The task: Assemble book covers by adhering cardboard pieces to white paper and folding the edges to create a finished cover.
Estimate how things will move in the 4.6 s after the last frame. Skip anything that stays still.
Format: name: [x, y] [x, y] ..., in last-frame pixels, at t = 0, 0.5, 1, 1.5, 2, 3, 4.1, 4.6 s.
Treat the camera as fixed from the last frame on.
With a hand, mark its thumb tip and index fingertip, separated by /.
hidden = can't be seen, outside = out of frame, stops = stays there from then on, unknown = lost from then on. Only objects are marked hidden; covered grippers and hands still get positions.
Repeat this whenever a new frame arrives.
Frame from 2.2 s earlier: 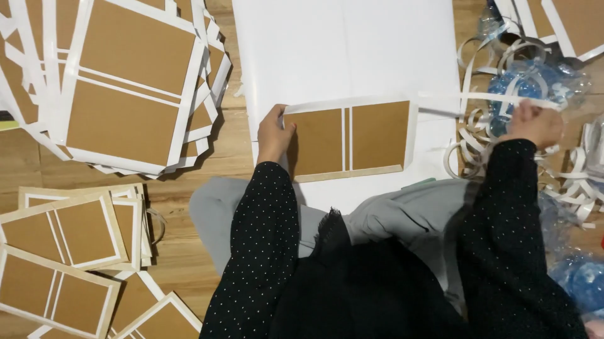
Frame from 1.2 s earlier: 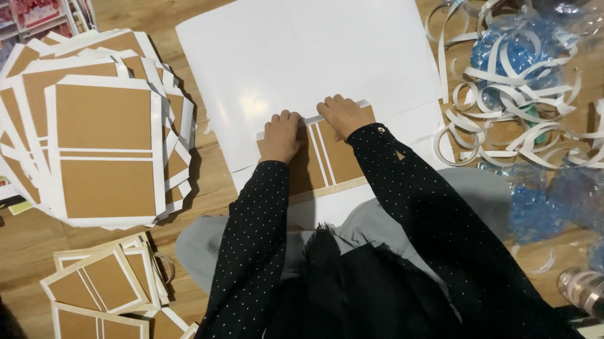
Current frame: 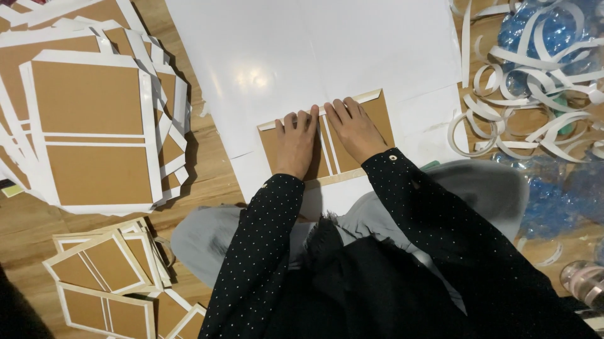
cardboard book cover with paper edges: [327, 143] [325, 142] [321, 144] [323, 144] [324, 141] [290, 113] [307, 99] [305, 100]
small green creasing tool: [429, 165] [429, 165] [429, 165] [429, 165] [429, 165] hidden [382, 144] [337, 112]
left hand: [305, 138]/[315, 109] [301, 136]/[301, 110] [299, 140]/[265, 121] [298, 141]/[268, 122] [307, 145]/[282, 117] [314, 145]/[300, 101] [325, 159]/[322, 118] [308, 145]/[316, 106]
right hand: [340, 123]/[328, 108] [341, 127]/[330, 103] [342, 127]/[356, 95] [346, 126]/[370, 92] [348, 124]/[350, 94] [360, 137]/[368, 135] [390, 149]/[386, 140] [349, 109]/[344, 109]

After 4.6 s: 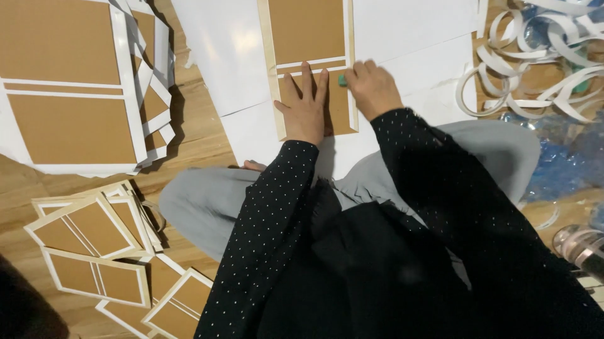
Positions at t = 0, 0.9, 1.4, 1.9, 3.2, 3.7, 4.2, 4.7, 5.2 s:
cardboard book cover with paper edges: [311, 65] [314, 67] [310, 75] [309, 99] [300, 136] [306, 130] [322, 125] stops
small green creasing tool: [344, 80] [352, 131] [423, 117] stops
left hand: [312, 115]/[323, 71] [328, 136]/[328, 74] [296, 128]/[271, 116] [276, 113]/[267, 106] [252, 90]/[237, 67] [251, 87]/[241, 70] [271, 70]/[267, 52] [268, 74]/[283, 57] [273, 75]/[294, 54]
right hand: [358, 76]/[353, 75] [362, 136]/[359, 127] [362, 125]/[365, 115] [359, 143]/[359, 132] [241, 62]/[248, 69] outside [345, 58]/[340, 12] [337, 64]/[329, 48] [342, 58]/[330, 51]

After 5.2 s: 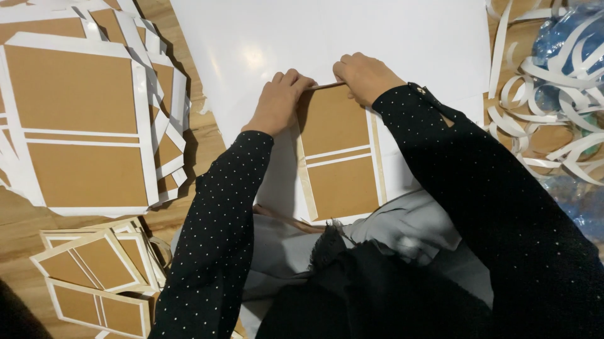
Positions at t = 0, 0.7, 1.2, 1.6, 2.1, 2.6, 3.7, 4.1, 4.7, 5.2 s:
cardboard book cover with paper edges: [338, 154] [340, 155] [339, 153] [337, 154] [345, 147] [300, 156] [301, 155] [297, 168] [318, 182] [323, 178]
small green creasing tool: [436, 150] [436, 150] [436, 150] [436, 150] [427, 154] [418, 157] [372, 179] hidden hidden hidden
left hand: [292, 105]/[314, 86] [309, 117]/[320, 92] [305, 117]/[305, 95] [305, 143]/[297, 114] [345, 173]/[318, 134] [342, 164]/[328, 134] [342, 168]/[329, 133] [286, 196]/[258, 207] [273, 199]/[257, 206] [259, 157]/[256, 143]
right hand: [359, 90]/[348, 83] [352, 97]/[343, 89] [358, 109]/[350, 90] [359, 98]/[354, 90] [374, 67]/[378, 63] [412, 170]/[429, 161] [380, 188]/[377, 178] [356, 152]/[348, 127] [345, 161]/[351, 152] [360, 179]/[366, 171]

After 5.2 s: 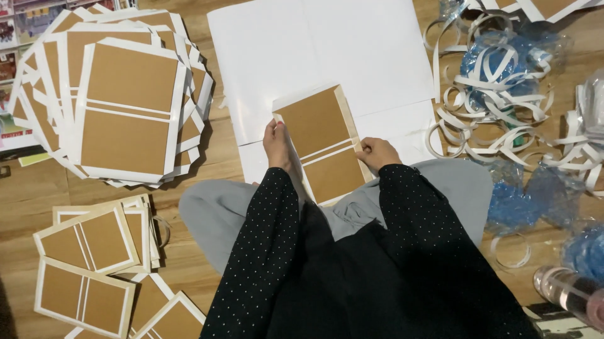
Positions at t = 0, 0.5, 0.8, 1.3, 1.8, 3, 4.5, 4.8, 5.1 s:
cardboard book cover with paper edges: [326, 150] [320, 151] [324, 149] [329, 150] [332, 149] [332, 159] [329, 148] [329, 141] [325, 136]
left hand: [277, 122]/[275, 117] [283, 115]/[275, 103] [296, 116]/[289, 105] [297, 117]/[291, 105] [299, 117]/[293, 106] [294, 119]/[297, 105] [302, 115]/[313, 99] [306, 110]/[313, 92] [304, 107]/[308, 89]
right hand: [356, 154]/[360, 150] [296, 103]/[294, 101] [294, 101]/[297, 107] [300, 94]/[304, 99] [298, 105]/[300, 106] [346, 118]/[336, 83] [338, 115]/[328, 94] [336, 111]/[327, 93] [332, 104]/[327, 86]

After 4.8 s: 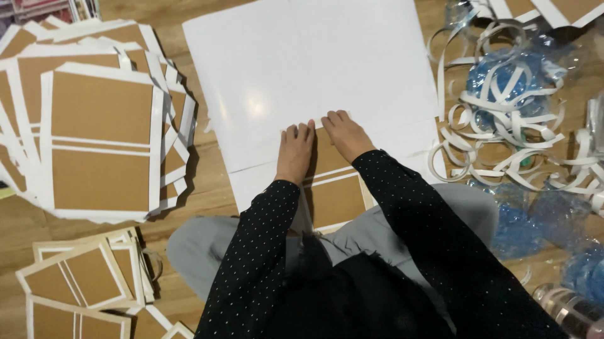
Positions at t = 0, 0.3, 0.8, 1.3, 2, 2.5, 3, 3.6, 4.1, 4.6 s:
cardboard book cover with paper edges: [329, 176] [325, 171] [329, 169] [329, 156] [343, 136] [296, 127] [299, 126] [297, 128] [315, 127] outside
small green creasing tool: hidden hidden hidden hidden [390, 164] [377, 140] [339, 86] [361, 188] [354, 201] [354, 201]
left hand: [304, 144]/[311, 124] [302, 140]/[305, 120] [295, 148]/[290, 126] [307, 168]/[293, 163] [317, 140]/[316, 123] [326, 146]/[318, 115] [328, 144]/[319, 111] [283, 142]/[257, 128] [277, 141]/[266, 132] [49, 327]/[59, 310]
right hand: [336, 140]/[327, 122] [332, 134]/[327, 115] [333, 139]/[343, 111] [390, 172]/[396, 160] [385, 162]/[381, 144] [373, 147]/[376, 136] [349, 92]/[346, 89] [361, 170]/[369, 159] [362, 157]/[365, 156] [353, 166]/[353, 163]

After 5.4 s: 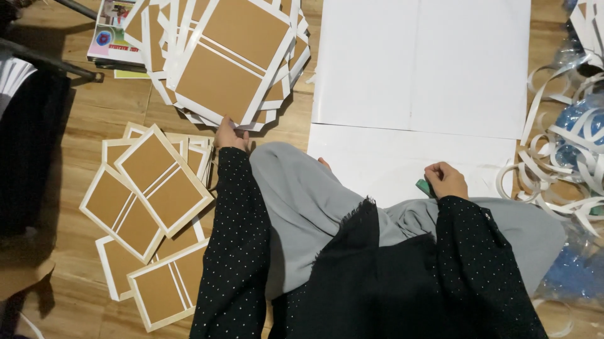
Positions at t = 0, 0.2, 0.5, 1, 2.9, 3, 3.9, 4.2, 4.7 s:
cardboard book cover with unfolded white flaps: [232, 57] [232, 57] [233, 56] [401, 98] [427, 125] [424, 126] [382, 155] [374, 176] [383, 169]
left hand: [227, 117]/[229, 125] [235, 116]/[237, 127] [231, 103]/[227, 114] [360, 137]/[350, 133] [373, 148]/[363, 142] [373, 150]/[363, 147] [392, 149]/[406, 115] [379, 158]/[386, 132] [385, 151]/[393, 130]
right hand: [426, 174]/[428, 172] [424, 174]/[425, 173] [422, 176]/[424, 178] [448, 160]/[448, 156] outside unknown

